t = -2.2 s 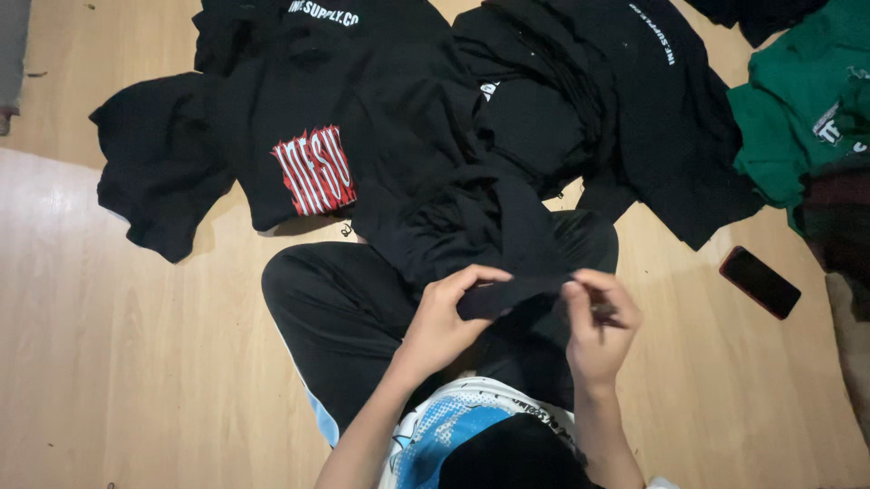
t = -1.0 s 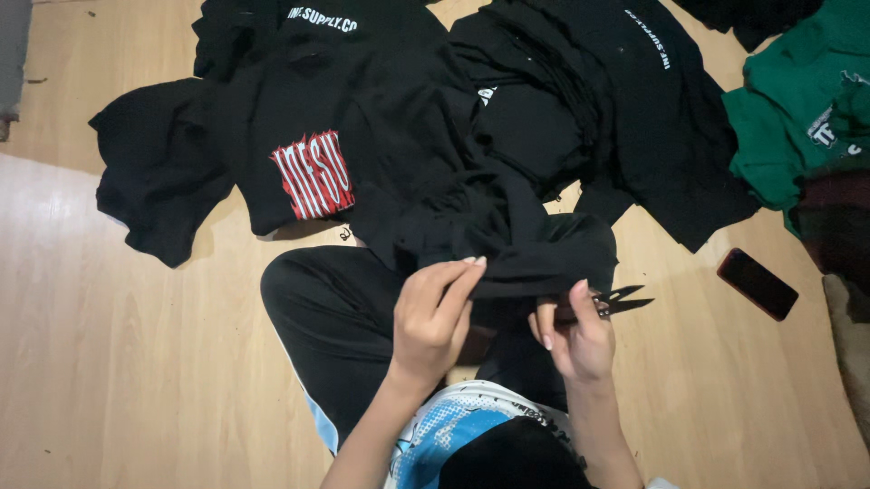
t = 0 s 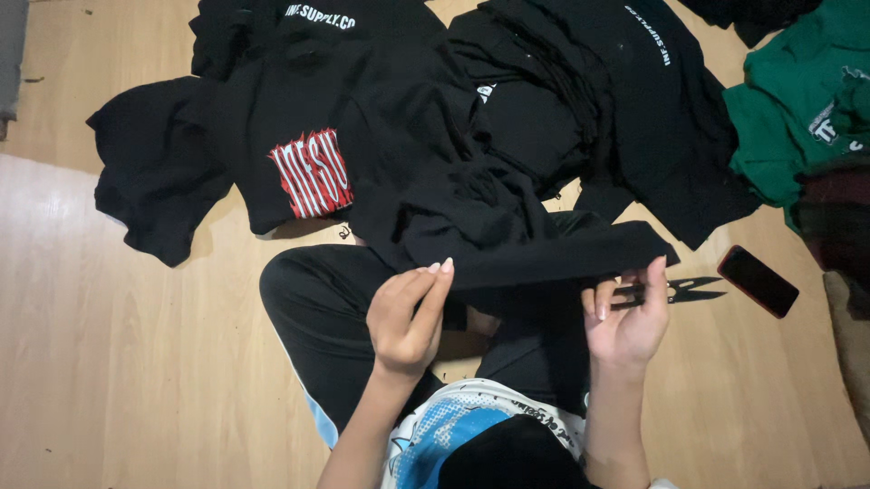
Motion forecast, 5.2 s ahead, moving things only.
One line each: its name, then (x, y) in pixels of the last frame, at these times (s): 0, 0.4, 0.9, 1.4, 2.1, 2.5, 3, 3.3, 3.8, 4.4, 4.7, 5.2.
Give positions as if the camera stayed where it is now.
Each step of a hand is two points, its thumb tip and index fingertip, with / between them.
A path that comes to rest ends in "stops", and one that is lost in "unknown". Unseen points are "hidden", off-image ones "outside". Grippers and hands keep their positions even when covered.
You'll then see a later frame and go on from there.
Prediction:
black T-shirt: (478, 225) (480, 233) (482, 230) (483, 227) (490, 237) (491, 237) (492, 238) (493, 241) (494, 233) stops
black thread snips: (670, 292) (616, 296) (645, 286) (589, 298) (536, 317) (578, 304) (595, 304) (588, 312) stops
left hand: (447, 283)/(454, 276) (466, 288)/(474, 283) (463, 280)/(470, 281) (471, 286)/(473, 291) (499, 310)/(497, 303) (519, 328)/(522, 330) (479, 331)/(490, 332) (504, 366)/(522, 362) (470, 274)/(484, 254) (485, 275)/(491, 275) (451, 260)/(451, 276) (506, 287)/(481, 247)
right hand: (661, 277)/(642, 278) (573, 278)/(573, 294) (625, 283)/(597, 281) (534, 295)/(565, 288) (501, 332)/(521, 352) (532, 301)/(534, 295) (581, 301)/(587, 270) (569, 308)/(543, 271) (568, 310)/(539, 270) (563, 311)/(530, 272) (572, 312)/(558, 276) (566, 305)/(542, 264)

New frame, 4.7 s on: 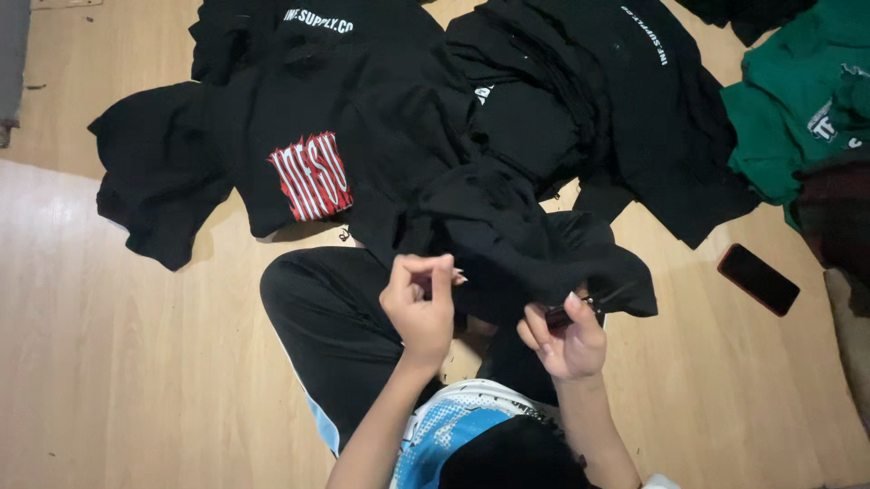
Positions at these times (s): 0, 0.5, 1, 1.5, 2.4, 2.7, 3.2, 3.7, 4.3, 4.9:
black T-shirt: (489, 234) (493, 231) (499, 233) (496, 233) (487, 245) (488, 252) (481, 239) (475, 243) stops
black thread snips: (587, 304) (583, 309) (550, 326) (536, 338) (505, 378) (526, 387) (576, 349) (557, 324) (638, 264) (592, 280)
left hand: (448, 260)/(447, 276) (503, 286)/(478, 247) (473, 271)/(447, 234) (476, 293)/(433, 229) (470, 305)/(460, 247) (473, 312)/(460, 258) (463, 292)/(457, 250) (483, 334)/(499, 316) (442, 316)/(440, 262) (438, 290)/(453, 259)
right hand: (570, 311)/(556, 275) (563, 304)/(539, 264) (513, 313)/(521, 312) (503, 318)/(520, 283) (508, 439)/(494, 404) (513, 394)/(491, 370) (527, 350)/(502, 311) (493, 315)/(505, 284) (607, 256)/(598, 262) (541, 272)/(544, 275)

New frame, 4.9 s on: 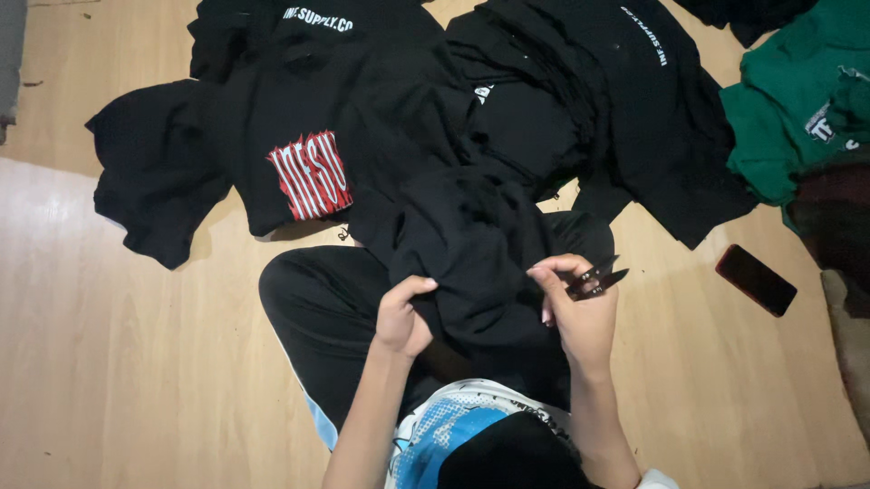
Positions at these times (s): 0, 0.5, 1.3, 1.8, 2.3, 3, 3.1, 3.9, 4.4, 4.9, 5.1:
black T-shirt: (469, 247) (464, 247) (458, 247) (462, 243) (473, 237) (465, 234) (463, 220) (457, 205) (479, 209) (475, 208) (469, 209)
black thread snips: (591, 281) (553, 294) (543, 282) (536, 284) (564, 269) (578, 306) (547, 291) (568, 221) (608, 207) (612, 203) (602, 205)
left hand: (437, 290)/(452, 260) (420, 287)/(444, 254) (412, 278)/(435, 253) (445, 271)/(475, 263) (448, 278)/(474, 263) (412, 257)/(456, 231) (412, 252)/(448, 220) (489, 280)/(490, 268) (386, 222)/(437, 217) (503, 299)/(500, 255) (517, 270)/(495, 290)
right hand: (540, 273)/(543, 276) (499, 300)/(500, 287) (513, 273)/(514, 252) (495, 280)/(507, 241) (535, 258)/(535, 287) (518, 335)/(529, 283) (500, 315)/(519, 272) (532, 216)/(522, 219) (571, 207)/(571, 213) (582, 201)/(577, 205) (569, 199)/(551, 179)

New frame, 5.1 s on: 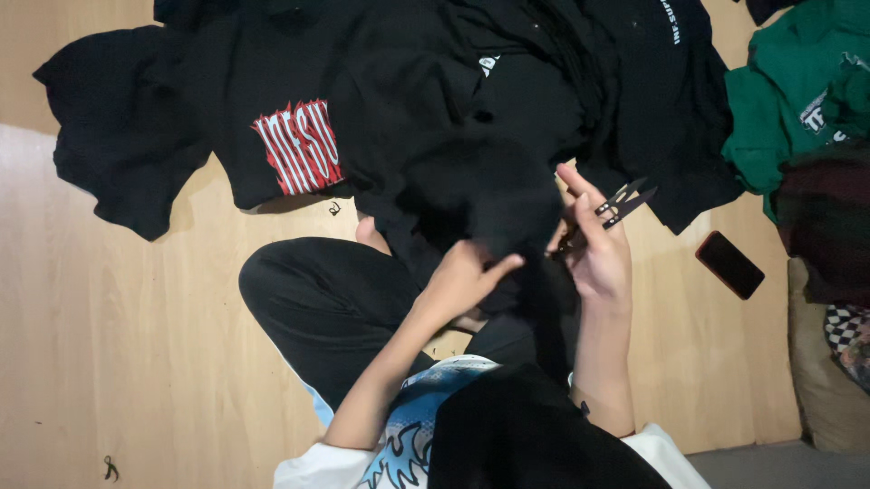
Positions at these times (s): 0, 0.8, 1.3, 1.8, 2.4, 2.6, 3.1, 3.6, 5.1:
black T-shirt: (476, 201) (449, 189) (443, 196) (449, 215) (467, 220) (457, 219) (450, 210) (452, 189) (457, 189)
black thread snips: (614, 209) (588, 245) (605, 255) (599, 304) (606, 325) (588, 327) (586, 291) (568, 258) (564, 274)
left hand: (522, 268)/(497, 282) (463, 241)/(444, 207) (491, 260)/(511, 262) (485, 284)/(504, 275) (510, 329)/(473, 261) (514, 321)/(459, 250) (509, 300)/(465, 242) (498, 283)/(448, 228) (519, 283)/(477, 236)
right hand: (582, 201)/(564, 176) (539, 240)/(538, 241) (559, 245)/(557, 226) (535, 297)/(539, 281) (546, 313)/(548, 306) (533, 313)/(535, 314) (546, 278)/(538, 278) (564, 275)/(547, 240) (531, 274)/(530, 255)

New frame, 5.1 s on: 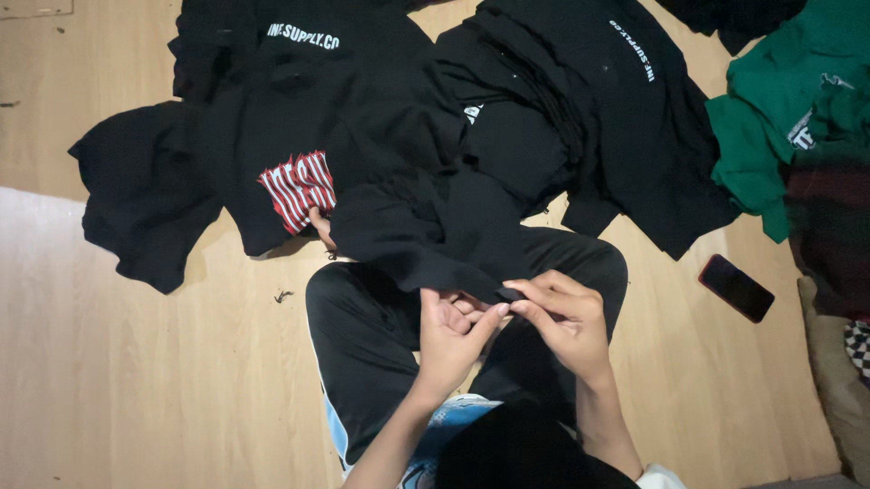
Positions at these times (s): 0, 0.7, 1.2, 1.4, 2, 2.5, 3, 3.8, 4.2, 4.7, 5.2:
black T-shirt: (438, 231) (435, 233) (430, 240) (432, 238) (436, 246) (434, 249) (438, 243) (431, 249) stops
black thread snips: (541, 307) (537, 303) (541, 298) (556, 292) (568, 304) (568, 295) (547, 311) (549, 330) (538, 321) (513, 315) (509, 316)
left hand: (505, 317)/(462, 274) (485, 315)/(442, 272) (537, 332)/(498, 311) (476, 297)/(476, 306) (460, 311)/(465, 318) (482, 316)/(446, 349) (455, 314)/(450, 324) (472, 326)/(460, 370) (474, 330)/(476, 327) (480, 333)/(477, 340) (478, 331)/(474, 324)
right hand: (511, 308)/(508, 290) (504, 327)/(513, 285) (512, 294)/(510, 289) (526, 278)/(507, 276) (528, 295)/(526, 308) (537, 287)/(520, 275) (512, 317)/(515, 298) (513, 314)/(513, 307) (516, 332)/(512, 295) (502, 325)/(504, 304) (501, 325)/(498, 310)

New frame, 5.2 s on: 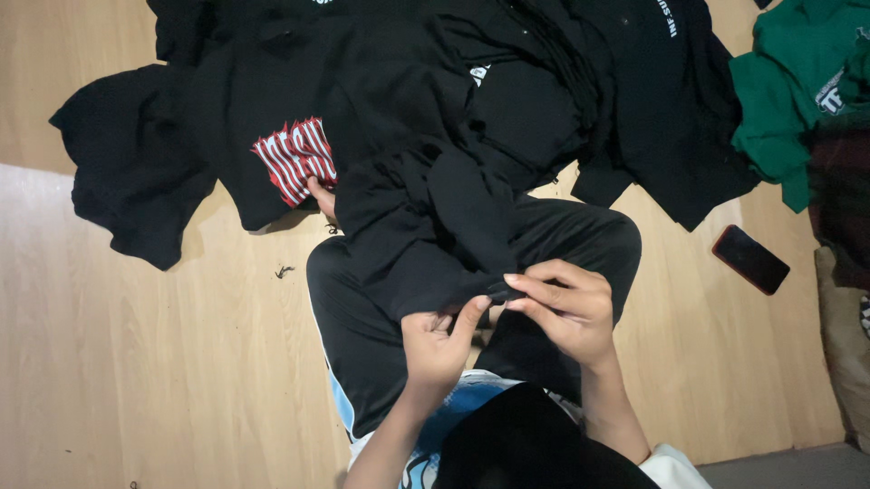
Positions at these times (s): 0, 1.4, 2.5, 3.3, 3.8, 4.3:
black thread snips: (519, 293) (516, 293) (544, 287) (524, 290) (518, 297) (519, 297)
left hand: (485, 308)/(481, 301) (498, 310)/(495, 321) (427, 287)/(411, 265) (479, 310)/(465, 299) (489, 316)/(473, 298) (491, 311)/(489, 302)
right hand: (511, 303)/(508, 287) (513, 300)/(511, 288) (501, 282)/(504, 284) (520, 303)/(514, 279) (516, 313)/(515, 290) (519, 318)/(520, 287)

